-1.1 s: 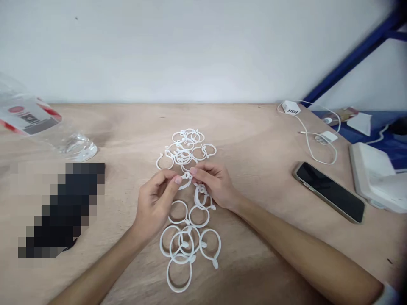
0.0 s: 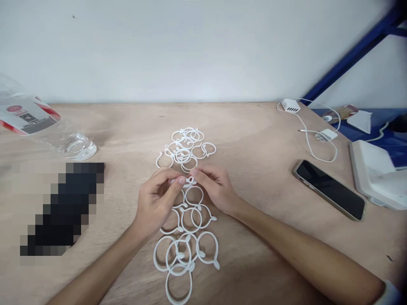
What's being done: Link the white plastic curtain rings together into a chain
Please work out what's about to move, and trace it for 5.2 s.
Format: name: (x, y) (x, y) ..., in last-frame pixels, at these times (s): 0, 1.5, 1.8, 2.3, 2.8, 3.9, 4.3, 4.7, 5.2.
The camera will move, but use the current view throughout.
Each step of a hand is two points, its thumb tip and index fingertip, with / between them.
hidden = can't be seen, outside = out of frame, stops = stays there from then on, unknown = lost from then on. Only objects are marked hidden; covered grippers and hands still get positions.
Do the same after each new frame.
white plastic curtain ring: (186, 182) (183, 190) (184, 189) (185, 192) hidden hidden hidden hidden hidden
white plastic curtain ring: (189, 164) (189, 164) (189, 164) (185, 164) (177, 172) (184, 178) (190, 181) (187, 183) (186, 186)
left hand: (184, 178)/(185, 182) (190, 182)/(188, 201) (191, 184)/(181, 202) (196, 192)/(196, 176) (173, 171)/(189, 174) (191, 184)/(180, 169) (186, 178)/(192, 190) (183, 180)/(191, 192) (185, 181)/(190, 194)
right hand: (191, 169)/(195, 185) (188, 177)/(193, 190) (191, 170)/(193, 182) (184, 161)/(183, 160) (186, 186)/(180, 186) (192, 170)/(192, 180) (198, 171)/(190, 176) (195, 169)/(193, 187) (190, 175)/(193, 188)

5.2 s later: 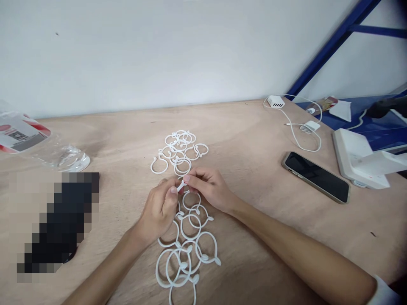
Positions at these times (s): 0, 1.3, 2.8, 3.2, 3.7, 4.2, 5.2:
white plastic curtain ring: (182, 166) (184, 167) (190, 170) (190, 173) (184, 166) (177, 181) (176, 186)
left hand: (178, 183)/(185, 195) (180, 178)/(180, 169) (177, 188)/(175, 188) (181, 198)/(179, 197) (175, 175)/(176, 169) (168, 173)/(175, 187) (178, 181)/(172, 197)
right hand: (183, 177)/(187, 189) (185, 176)/(187, 177) (193, 161)/(193, 159) (191, 163)/(193, 162) (190, 162)/(195, 162) (181, 177)/(180, 171) (183, 172)/(185, 186)

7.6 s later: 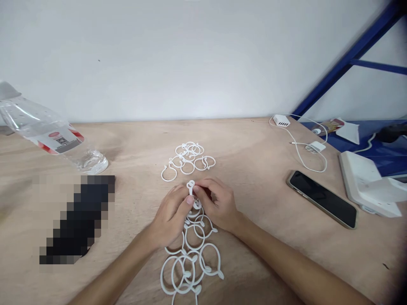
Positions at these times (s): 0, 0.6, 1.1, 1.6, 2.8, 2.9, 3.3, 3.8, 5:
white plastic curtain ring: (191, 190) (192, 197) (192, 205) (200, 224) (200, 224) (200, 224) (200, 224) (200, 224) hidden
white plastic curtain ring: (169, 173) (169, 173) (169, 174) (176, 180) (184, 191) (184, 191) (184, 193) hidden hidden
white plastic curtain ring: (187, 168) (187, 168) (187, 168) (187, 168) (187, 168) (187, 168) (187, 168) (187, 172) (182, 190)
left hand: (193, 193)/(194, 207) (196, 196)/(192, 208) (175, 180)/(176, 173) (181, 183)/(178, 187) (185, 190)/(187, 199) (184, 190)/(184, 200) (185, 196)/(189, 196) (182, 187)/(186, 199) (186, 187)/(183, 196)
right hand: (197, 188)/(191, 188) (191, 189)/(194, 199) (193, 189)/(192, 198) (194, 182)/(189, 181) (194, 181)/(187, 182) (192, 182)/(187, 187) (194, 181)/(190, 188) (192, 183)/(185, 180) (194, 179)/(188, 185)

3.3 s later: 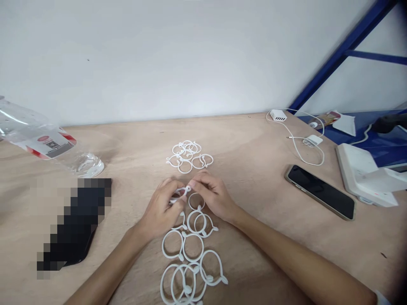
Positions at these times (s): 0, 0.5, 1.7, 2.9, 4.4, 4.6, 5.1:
white plastic curtain ring: (185, 167) (185, 171) (180, 190) hidden hidden hidden hidden
white plastic curtain ring: (198, 163) (198, 163) (198, 163) (193, 170) (182, 195) (183, 195) hidden
white plastic curtain ring: (207, 160) (207, 160) (207, 160) (207, 160) (207, 160) (207, 160) (180, 176)
left hand: (183, 196)/(187, 195) (179, 186)/(184, 199) (183, 187)/(182, 196) (185, 189)/(181, 169) (183, 190)/(178, 205) (184, 191)/(181, 203) (176, 181)/(182, 181)
right hand: (191, 180)/(187, 187) (190, 182)/(183, 179) (192, 178)/(186, 184) (197, 171)/(197, 176) (187, 181)/(188, 194) (190, 179)/(193, 192) (194, 185)/(184, 187)

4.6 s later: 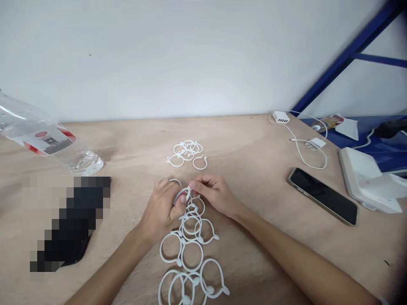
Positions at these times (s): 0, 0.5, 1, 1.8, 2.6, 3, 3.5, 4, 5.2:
white plastic curtain ring: (200, 163) (183, 176) (185, 188) (181, 196) hidden hidden hidden hidden hidden
white plastic curtain ring: (176, 160) (176, 160) (176, 160) (176, 160) (182, 167) (179, 182) (179, 196) (179, 195) hidden
left hand: (185, 192)/(181, 205) (177, 182)/(183, 182) (188, 194)/(188, 188) (187, 193)/(182, 204) (180, 185)/(178, 183) (178, 189)/(181, 194) (186, 192)/(175, 204) (181, 192)/(181, 206) (172, 181)/(179, 170)
right hand: (191, 180)/(194, 193) (196, 186)/(185, 188) (190, 180)/(190, 189) (186, 184)/(193, 203) (186, 170)/(187, 175) (180, 185)/(176, 187) (182, 199)/(178, 204) (192, 179)/(190, 195) (192, 165)/(189, 170)

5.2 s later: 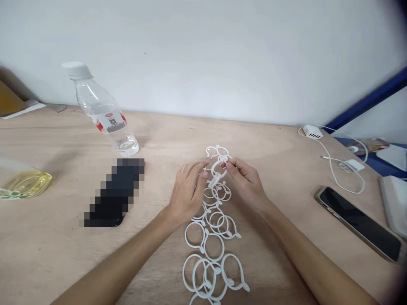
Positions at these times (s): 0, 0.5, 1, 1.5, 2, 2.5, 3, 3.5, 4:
white plastic curtain ring: (219, 169) (216, 171) (213, 190) (212, 174) (214, 185) (213, 186) (210, 186) (211, 189) (219, 197)
white plastic curtain ring: hidden (211, 173) (199, 167) (197, 173) (199, 171) (199, 171) (199, 171) (199, 171) (205, 176)
left hand: (206, 173)/(212, 165) (214, 181)/(216, 176) (202, 166)/(197, 164) (198, 166)/(199, 175) (215, 183)/(201, 197) (215, 182)/(200, 196) (211, 179)/(201, 196) (197, 167)/(195, 173) (203, 174)/(205, 175)
right hand: (226, 162)/(220, 166) (223, 167)/(217, 169) (217, 181)/(213, 186) (217, 176)/(214, 177) (211, 184)/(205, 184) (211, 186)/(210, 191) (225, 176)/(221, 189) (224, 180)/(225, 191) (220, 174)/(217, 176)

